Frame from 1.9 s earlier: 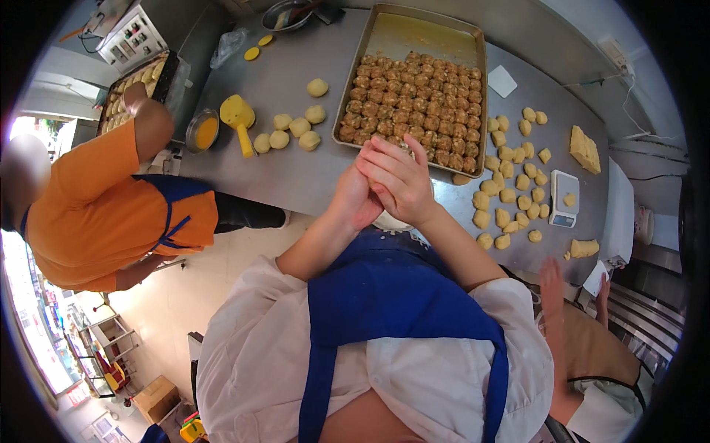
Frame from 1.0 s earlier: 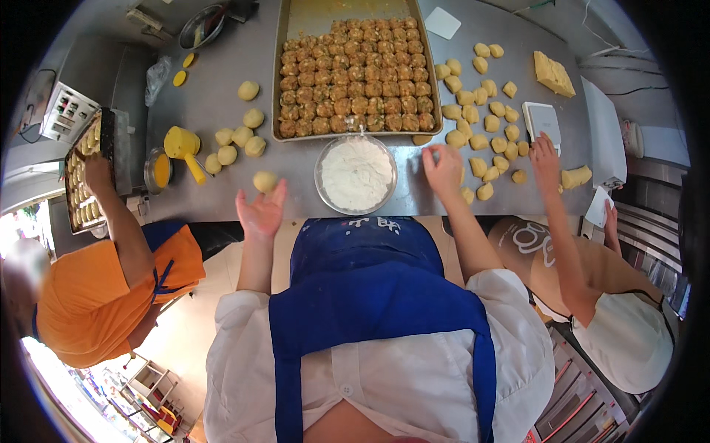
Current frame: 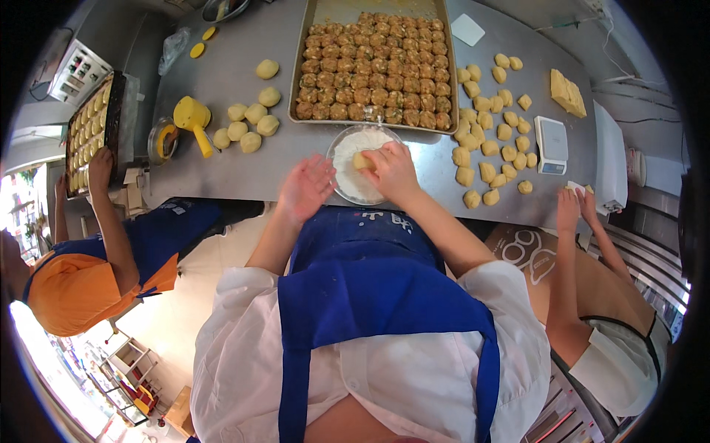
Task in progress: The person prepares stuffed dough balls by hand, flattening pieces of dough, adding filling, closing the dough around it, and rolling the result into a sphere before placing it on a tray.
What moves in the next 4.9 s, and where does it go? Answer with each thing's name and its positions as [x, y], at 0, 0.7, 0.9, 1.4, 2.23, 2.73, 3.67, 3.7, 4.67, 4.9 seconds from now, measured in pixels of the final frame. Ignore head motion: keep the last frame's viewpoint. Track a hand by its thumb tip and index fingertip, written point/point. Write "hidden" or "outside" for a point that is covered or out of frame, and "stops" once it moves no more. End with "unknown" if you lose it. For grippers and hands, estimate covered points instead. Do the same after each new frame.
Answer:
yellow dough piece: [363, 162] [342, 174] [345, 197] [342, 163] [327, 125] [325, 102] [380, 152] [383, 156] [401, 139] [388, 143]
brown filling ball: [366, 19] [366, 19] [366, 19] [366, 19] [359, 25] [342, 85] [379, 161] [382, 163] [387, 141] hidden
left hand: [308, 159]/[327, 156] [318, 123]/[371, 128] [307, 134]/[360, 130] [295, 117]/[378, 118] [319, 136]/[330, 134] [327, 105]/[335, 103] [361, 146]/[383, 135] [363, 146]/[383, 134] [373, 136]/[387, 109] [369, 142]/[377, 115]
right hand: [365, 173]/[367, 160] [338, 153]/[323, 110] [324, 153]/[312, 130] [339, 141]/[328, 119] [355, 25]/[364, 15] [343, 85]/[342, 59] [376, 162]/[372, 136] [376, 161]/[372, 135] [399, 130]/[390, 112] [381, 141]/[370, 128]

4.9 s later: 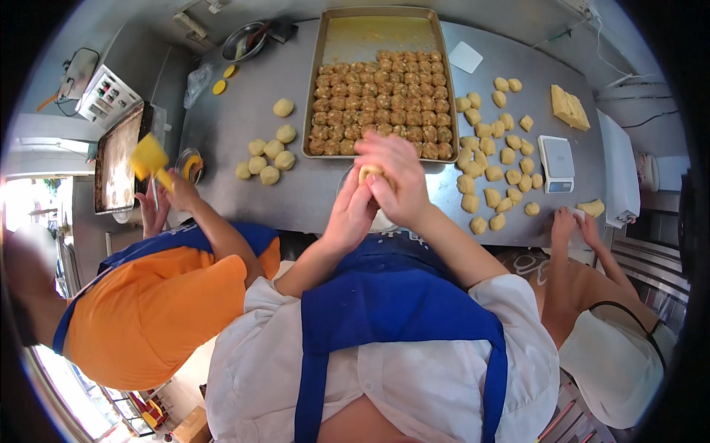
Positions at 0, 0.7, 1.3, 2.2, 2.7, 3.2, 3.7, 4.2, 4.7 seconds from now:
yellow dough piece: [372, 175] [372, 178] [360, 174] [352, 207] [350, 209] [306, 207] [212, 136] stops
left hand: [365, 176]/[373, 151] [368, 185]/[370, 152] [366, 183]/[365, 147] [333, 165]/[369, 157] [341, 176]/[357, 172] [291, 194]/[306, 187] [310, 214]/[325, 150] [358, 260]/[378, 191] [358, 282]/[360, 257]
right hand: [373, 174]/[363, 163] [374, 173]/[367, 169] [375, 174]/[362, 156] [352, 218]/[344, 186] [360, 205]/[343, 185] [334, 216]/[332, 193] [347, 196]/[350, 186] [346, 221]/[336, 175] [354, 242]/[316, 210]

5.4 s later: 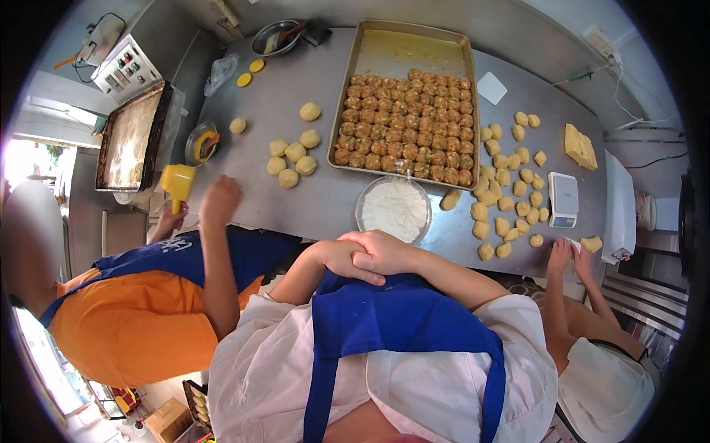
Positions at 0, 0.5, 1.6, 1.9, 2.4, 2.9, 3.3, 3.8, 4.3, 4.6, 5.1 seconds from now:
left hand: [377, 284]/[376, 278] [380, 291]/[388, 273] [372, 298]/[386, 284] [371, 299]/[385, 285] [373, 300]/[390, 284] [379, 308]/[407, 287] [397, 300]/[398, 286] [403, 302]/[408, 292] stops
right hand: [357, 258]/[339, 245] [367, 257]/[344, 240] [367, 270]/[342, 247] [368, 274]/[343, 249] [368, 274]/[342, 252] [366, 274]/[341, 253] [376, 270]/[354, 247] [384, 281]/[359, 271] stops

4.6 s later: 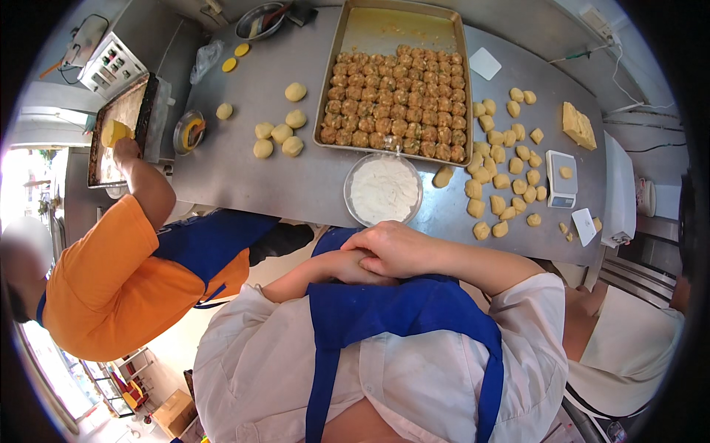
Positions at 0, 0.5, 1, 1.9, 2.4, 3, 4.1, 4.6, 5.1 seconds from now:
left hand: [390, 284]/[398, 269] [391, 285]/[397, 272] [390, 287]/[395, 271] [394, 249]/[422, 219] [382, 261]/[412, 237] [376, 260]/[410, 239] [377, 267]/[411, 240] [379, 268]/[411, 241] [379, 278]/[414, 244]
right hand: [368, 262]/[348, 253] [369, 261]/[347, 254] [367, 261]/[346, 255] [372, 278]/[363, 252] [357, 286]/[344, 276] [350, 286]/[332, 277] [351, 287]/[335, 282] [352, 288]/[337, 284] [353, 294]/[335, 286]

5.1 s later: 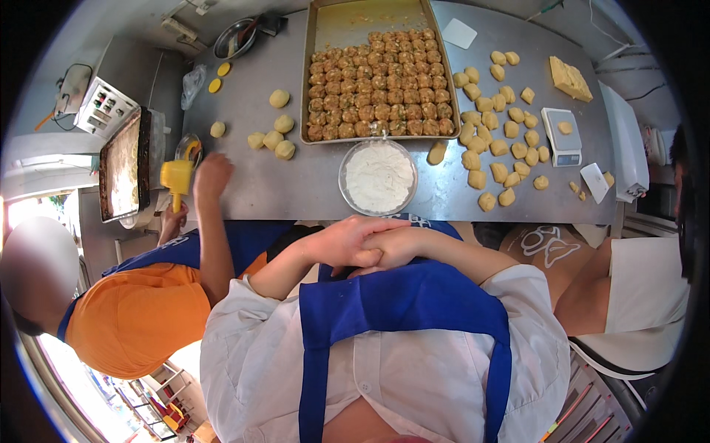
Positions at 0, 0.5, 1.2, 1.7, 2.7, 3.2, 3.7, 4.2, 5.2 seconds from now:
left hand: [375, 262]/[408, 222] [372, 254]/[409, 217] [360, 268]/[399, 232] [367, 262]/[408, 229] [375, 189]/[365, 153] [385, 227]/[402, 231] [388, 235]/[402, 236] [391, 238]/[401, 234] [391, 244]/[403, 232]
right hand: [354, 282]/[337, 277] [350, 281]/[327, 262] [338, 291]/[321, 276] [347, 289]/[331, 275] [360, 211]/[351, 164] [357, 224]/[324, 186] [356, 219]/[333, 197] [364, 222]/[348, 205] [377, 228]/[356, 207]

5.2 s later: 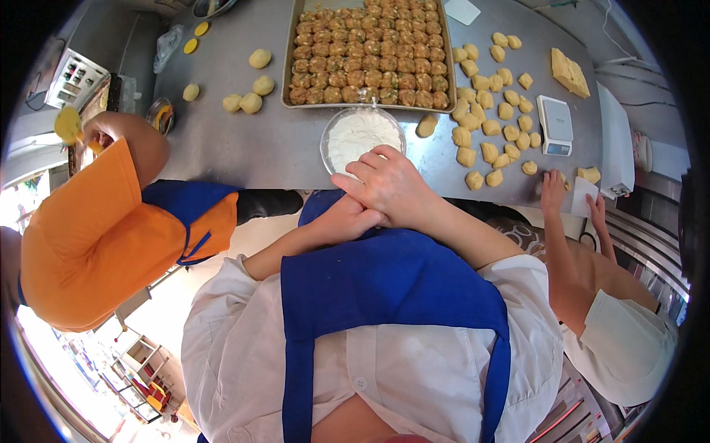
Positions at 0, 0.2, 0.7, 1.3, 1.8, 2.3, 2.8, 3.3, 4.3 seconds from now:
left hand: [378, 220]/[392, 208] [378, 220]/[392, 209] [382, 220]/[393, 207] [386, 218]/[396, 206] [380, 233]/[399, 215] [376, 250]/[382, 232] [361, 247]/[369, 248] [365, 247]/[369, 245] [364, 252]/[372, 247]
right hand: [365, 204]/[343, 180] [366, 204]/[343, 179] [366, 202]/[344, 178] [367, 202]/[353, 179] [366, 208]/[349, 182] [368, 221]/[329, 191] [360, 236]/[326, 205] [359, 238]/[326, 207] [356, 245]/[326, 215]

